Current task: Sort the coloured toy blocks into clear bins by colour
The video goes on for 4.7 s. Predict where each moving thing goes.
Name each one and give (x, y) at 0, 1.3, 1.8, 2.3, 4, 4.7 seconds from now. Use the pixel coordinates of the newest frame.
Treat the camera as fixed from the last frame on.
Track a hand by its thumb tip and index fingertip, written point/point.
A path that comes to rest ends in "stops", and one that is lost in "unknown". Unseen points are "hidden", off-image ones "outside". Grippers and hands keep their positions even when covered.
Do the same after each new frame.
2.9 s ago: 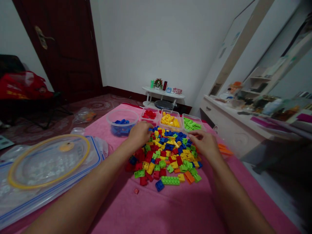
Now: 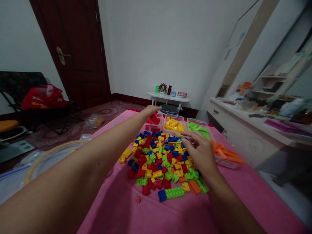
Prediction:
red block: hidden hidden (156, 158) (164, 153) hidden hidden
left hand: (164, 110)/(162, 111) (150, 139)/(152, 138) (138, 151)/(142, 148) (145, 157)/(146, 153) (162, 107)/(161, 111) (171, 150)/(174, 149)
right hand: (185, 139)/(181, 135) (143, 177)/(135, 174) (158, 162)/(155, 158) (164, 156)/(163, 152) (186, 137)/(183, 136) (186, 143)/(182, 140)

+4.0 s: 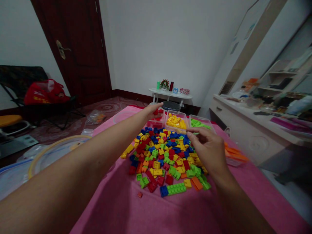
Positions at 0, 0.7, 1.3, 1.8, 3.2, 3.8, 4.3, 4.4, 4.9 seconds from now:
small blue block: hidden hidden hidden hidden hidden (155, 139) (143, 120) (140, 116) hidden
left hand: (165, 104)/(163, 107) (174, 147)/(176, 146) (173, 139)/(179, 137) (179, 138)/(181, 134) (143, 120)/(144, 115) (154, 144)/(156, 142) (144, 124)/(145, 121) (141, 119)/(142, 117) (154, 129)/(157, 126)
right hand: (189, 133)/(186, 132) (189, 140)/(184, 137) (191, 138)/(186, 135) (184, 139)/(181, 134) (186, 135)/(183, 134) (183, 138)/(179, 139) (182, 140)/(178, 140) stops

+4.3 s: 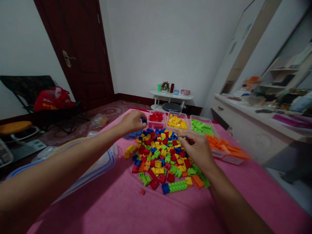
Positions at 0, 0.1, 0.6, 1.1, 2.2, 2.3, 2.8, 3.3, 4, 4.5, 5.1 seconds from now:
pile of mixed toy blocks: (165, 160) (165, 160) (165, 160) (165, 160) (165, 160) (165, 162) (164, 165) (164, 164) (167, 160) (174, 162) (166, 165)
left hand: (145, 125)/(147, 122) (143, 120)/(144, 119) (155, 129)/(158, 127) (160, 131)/(154, 130) unknown
right hand: (182, 138)/(177, 139) (181, 138)/(177, 139) (179, 139)/(176, 139) (175, 142)/(171, 143) (175, 142)/(172, 144) (174, 142)/(171, 144) (177, 141)/(173, 142) (178, 141)/(174, 142) (153, 170)/(150, 166) (146, 191)/(143, 196) (170, 168)/(167, 160)

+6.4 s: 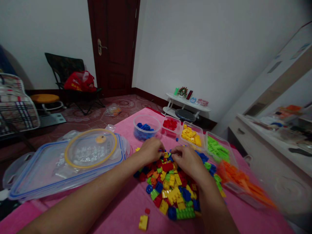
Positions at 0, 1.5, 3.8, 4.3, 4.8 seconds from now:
left hand: (162, 153)/(165, 151) (164, 124)/(164, 125) unknown
right hand: (175, 155)/(171, 154) (170, 148)/(167, 145) (150, 173)/(148, 168) (167, 150)/(166, 147) (167, 146)/(166, 144)

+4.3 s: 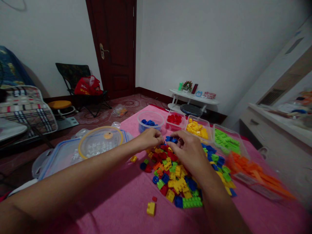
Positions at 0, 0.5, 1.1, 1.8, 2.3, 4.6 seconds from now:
left hand: (162, 141)/(163, 145) (167, 132)/(166, 133) (161, 144)/(165, 144) (158, 148)/(160, 144) (151, 146)/(156, 148) (155, 233)/(170, 226)
right hand: (169, 142)/(169, 139) (168, 137)/(167, 135) (169, 147)/(166, 143) (170, 146)/(167, 144) (167, 149)/(164, 148) (177, 141)/(172, 141)

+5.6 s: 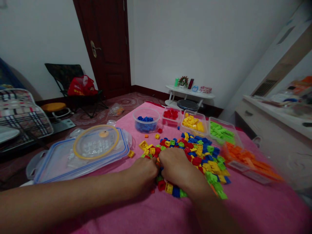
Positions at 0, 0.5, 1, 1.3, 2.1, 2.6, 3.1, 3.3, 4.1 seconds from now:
left hand: (155, 182)/(156, 174) (159, 149)/(165, 155) unknown

